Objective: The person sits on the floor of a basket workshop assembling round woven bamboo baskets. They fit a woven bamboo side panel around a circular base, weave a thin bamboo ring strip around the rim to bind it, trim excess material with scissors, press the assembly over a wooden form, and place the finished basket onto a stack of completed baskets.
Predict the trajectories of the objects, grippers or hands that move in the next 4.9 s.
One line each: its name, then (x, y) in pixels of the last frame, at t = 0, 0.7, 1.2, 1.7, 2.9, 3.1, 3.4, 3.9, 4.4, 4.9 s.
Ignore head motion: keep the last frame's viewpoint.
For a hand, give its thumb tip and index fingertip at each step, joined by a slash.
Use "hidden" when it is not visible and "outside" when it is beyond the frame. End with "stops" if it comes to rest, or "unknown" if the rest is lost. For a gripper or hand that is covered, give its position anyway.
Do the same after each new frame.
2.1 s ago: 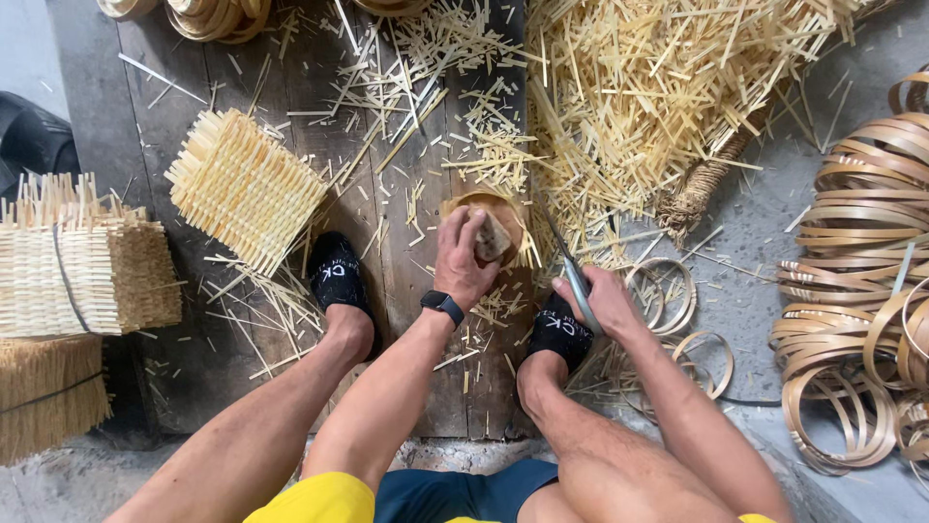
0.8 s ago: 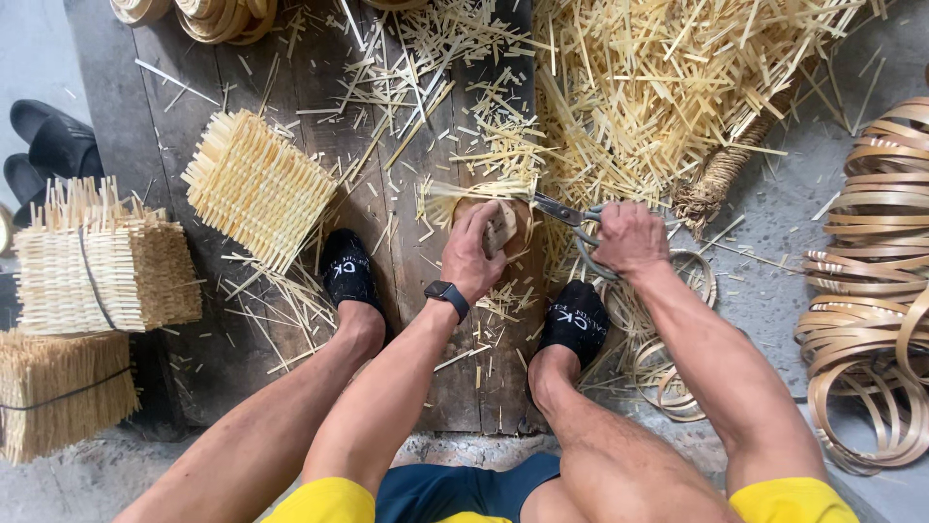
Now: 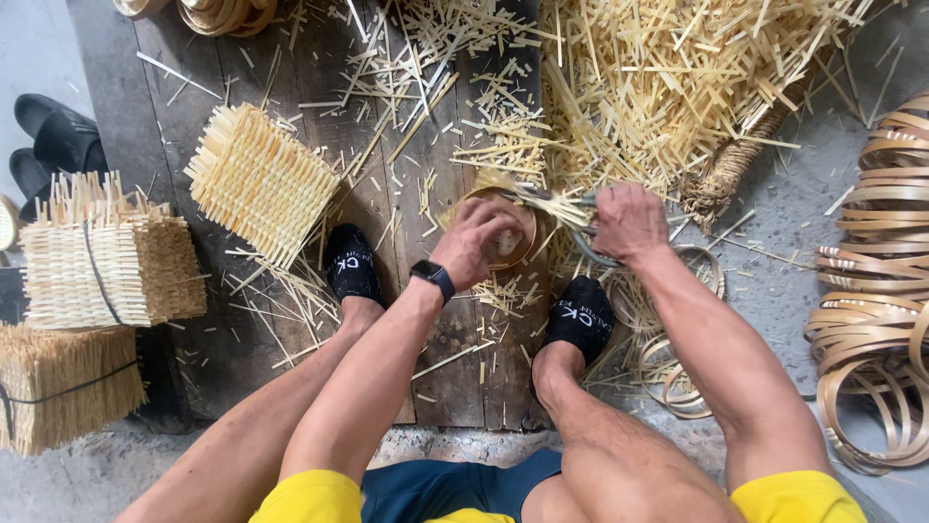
large metal scissors: (572, 208) (578, 217) (578, 215) (571, 209) (622, 188) stops
round wooden form with block handle: (505, 235) (494, 225) (502, 224) (506, 230) (509, 253) (505, 240) (500, 242) (499, 242) (530, 244) (533, 229)
small round woven bamboo basket: (496, 202) (490, 196) (498, 198) (501, 201) (511, 242) (504, 246) (501, 248) (500, 247) (512, 227) (495, 220)
left hand: (495, 263)/(515, 220) (509, 244)/(477, 193) (498, 243)/(494, 200) (491, 250)/(513, 212) (501, 205)/(499, 200) (476, 213)/(481, 209) (471, 243)/(477, 242) (485, 269)/(486, 255) (503, 225)/(500, 214) (473, 176)/(482, 192)
right hand: (605, 205)/(611, 211) (599, 232)/(621, 220) (586, 232)/(619, 215) (587, 233)/(618, 213) (537, 226)/(539, 225) (536, 229)/(533, 233) (531, 232)/(531, 237) (524, 255)/(524, 259) (511, 253)/(526, 246) (532, 247)/(536, 233)

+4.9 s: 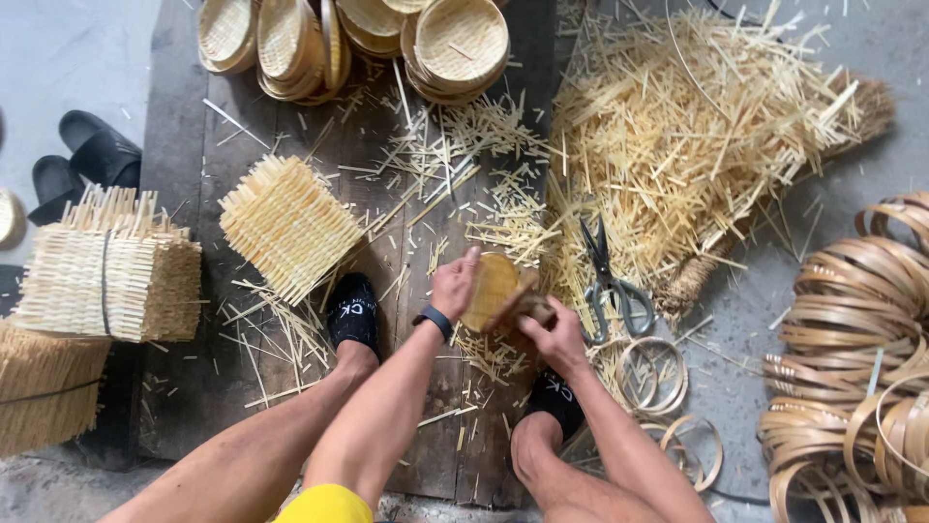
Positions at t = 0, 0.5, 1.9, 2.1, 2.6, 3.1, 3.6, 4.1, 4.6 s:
round wooden form with block handle: (525, 304) (545, 316) hidden hidden hidden hidden hidden hidden hidden
thin bamboo ring strip: (652, 375) (652, 375) (652, 375) (652, 375) (652, 375) (644, 370) (627, 302) (559, 411) (519, 396)
left hand: (478, 250)/(482, 266) (387, 121)/(398, 116) (459, 328)/(483, 308) (479, 341)/(478, 311) (443, 306)/(431, 293) (419, 272)/(379, 249) (590, 341)/(594, 308) (538, 318)/(527, 335) (477, 257)/(482, 312)
right hand: (523, 320)/(527, 308) (555, 318)/(547, 311) (537, 303)/(531, 298) (526, 311)/(530, 308) (575, 310)/(581, 307) (661, 337)/(661, 332) (633, 321)/(633, 319) (558, 349)/(568, 334) (486, 315)/(496, 308)

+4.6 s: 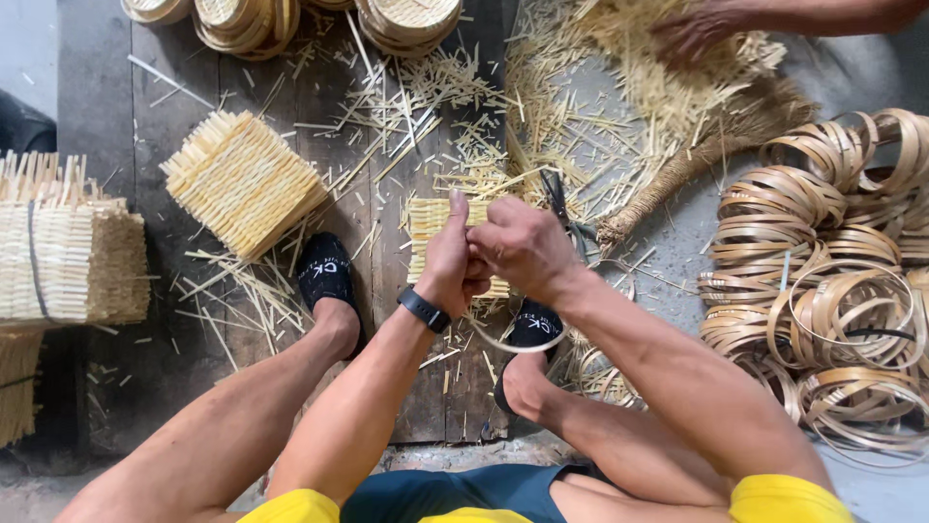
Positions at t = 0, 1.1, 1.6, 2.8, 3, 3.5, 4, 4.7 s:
woven bamboo panel: (450, 247) (450, 247) (450, 247) (450, 247) (450, 247) (474, 242) stops
thin bamboo ring strip: (515, 302) (458, 240) (462, 253) (463, 252) (463, 253) (468, 254) (469, 258) (467, 247)
left hand: (456, 192)/(466, 244) (427, 202)/(428, 212) (421, 242)/(419, 236) (428, 247)/(422, 239) (426, 248)/(420, 239) (473, 218)/(476, 208) (470, 224)/(472, 215) (470, 211)/(466, 210)
right hand: (472, 242)/(481, 235) (502, 229)/(499, 230) (496, 247)/(501, 241) (499, 239)/(503, 237) (497, 241)/(501, 238) (459, 292)/(458, 310) (457, 297)/(453, 310) (488, 249)/(491, 253)

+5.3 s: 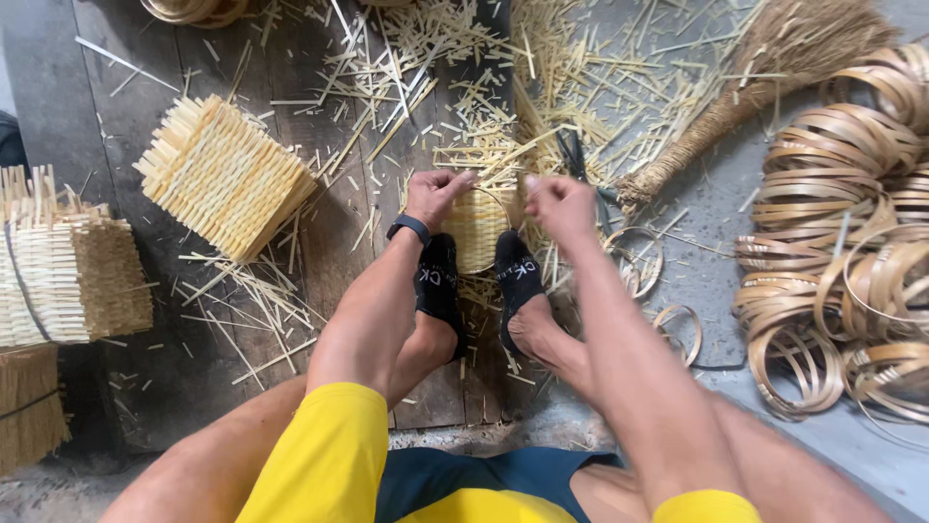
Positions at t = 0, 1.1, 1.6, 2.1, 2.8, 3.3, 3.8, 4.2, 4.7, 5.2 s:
large metal scissors: (578, 171) (574, 191) (584, 233) (550, 214) (547, 210) (556, 215) (547, 211) (547, 210) (551, 210) (547, 203)
woven bamboo panel: (473, 225) (479, 194) (486, 187) (484, 186) (482, 188) (485, 190) (478, 188) (484, 185) (483, 190) (480, 196)
left hand: (477, 172)/(472, 184) (490, 240)/(466, 198) (492, 245)/(479, 200) (486, 249)/(486, 197) (474, 241)/(477, 190) (483, 250)/(496, 204) (493, 248)/(477, 190) (496, 246)/(465, 188) (475, 249)/(492, 197) (472, 252)/(502, 218)
right hand: (531, 181)/(532, 190) (575, 234)/(600, 206) (570, 245)/(587, 247) (582, 222)/(588, 215) (575, 218)/(586, 210) (580, 222)/(593, 212) (583, 211)/(585, 210) (582, 217)/(585, 210) (582, 216)/(587, 211) (572, 216)/(588, 204)

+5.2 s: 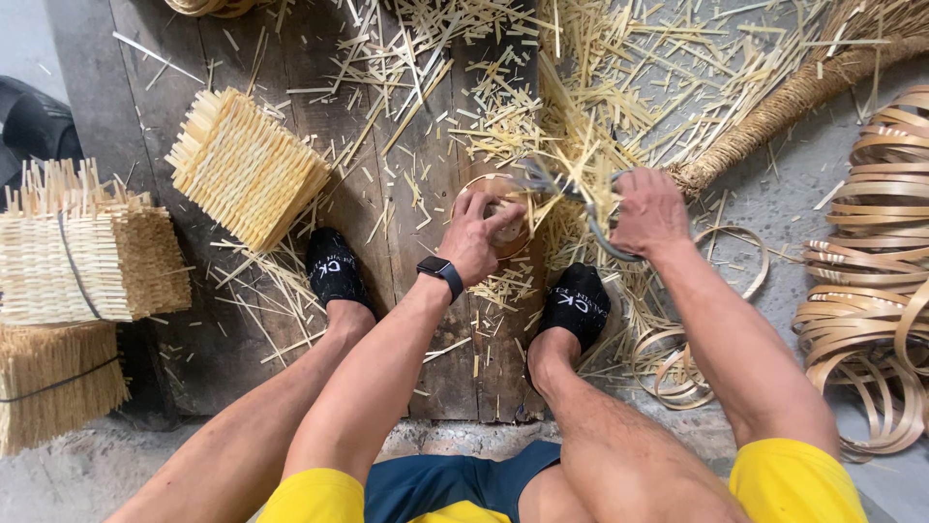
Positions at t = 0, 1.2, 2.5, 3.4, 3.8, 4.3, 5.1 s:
large metal scissors: (576, 195) (626, 175) stops
round wooden form with block handle: (505, 222) (505, 253) (500, 235) (553, 238) (550, 234) (506, 226) (483, 222)
woven bamboo panel: (493, 192) (506, 249) (497, 238) (474, 236) hidden hidden hidden
thin bamboo ring strip: hidden (507, 246) (497, 235) (474, 236) hidden hidden hidden
left hand: (490, 247)/(523, 212) (490, 204)/(490, 200) (475, 251)/(468, 225) (452, 190)/(454, 193) (410, 84)/(431, 108) (469, 209)/(458, 189) (233, 176)/(223, 159)
right hand: (606, 209)/(625, 196) (535, 225)/(539, 225) (530, 250)/(532, 246) (564, 246)/(555, 236) (561, 242)/(550, 226) (537, 230)/(528, 220) (518, 233)/(514, 230)

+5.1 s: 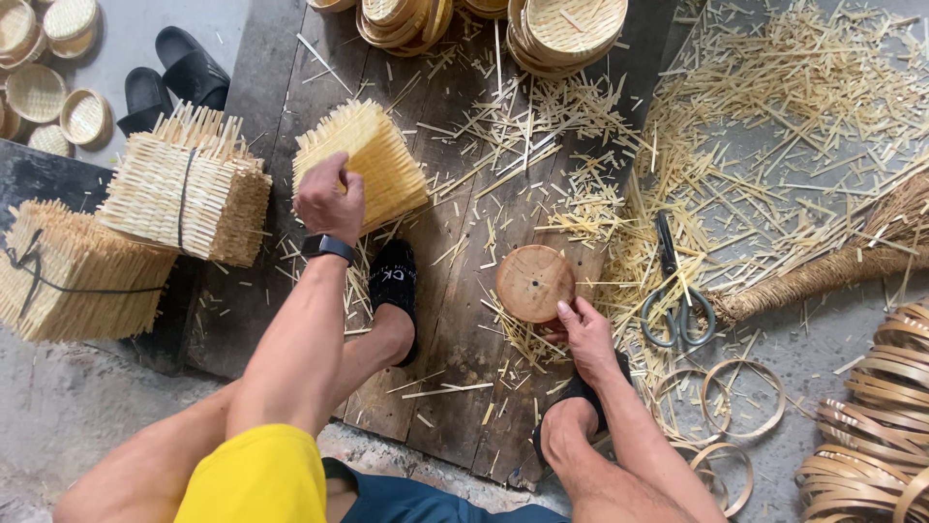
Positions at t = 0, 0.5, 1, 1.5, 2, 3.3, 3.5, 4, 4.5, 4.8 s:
woven bamboo panel: (357, 164) (540, 284) stops
thin bamboo ring strip: (742, 398) (742, 398) (742, 398) (737, 397) (718, 339) (582, 224) (555, 246) (546, 306) (539, 289) (537, 285)
left hand: (351, 171)/(351, 155) (528, 334)/(532, 312) (491, 280)/(485, 268) (463, 245)/(436, 223) (640, 334)/(654, 306) (518, 193)/(543, 223) (499, 190)/(515, 208) (538, 219)/(509, 242) (507, 257)/(505, 246) (502, 265)/(498, 257)
right hand: (565, 303)/(559, 300) (570, 297)/(574, 292) (569, 291)/(579, 283) (744, 407)/(762, 425) (728, 340)/(728, 341) (609, 239)/(596, 227) (643, 241)/(606, 248) (609, 253)/(606, 289) (578, 285)/(585, 276) (576, 290)/(583, 278)

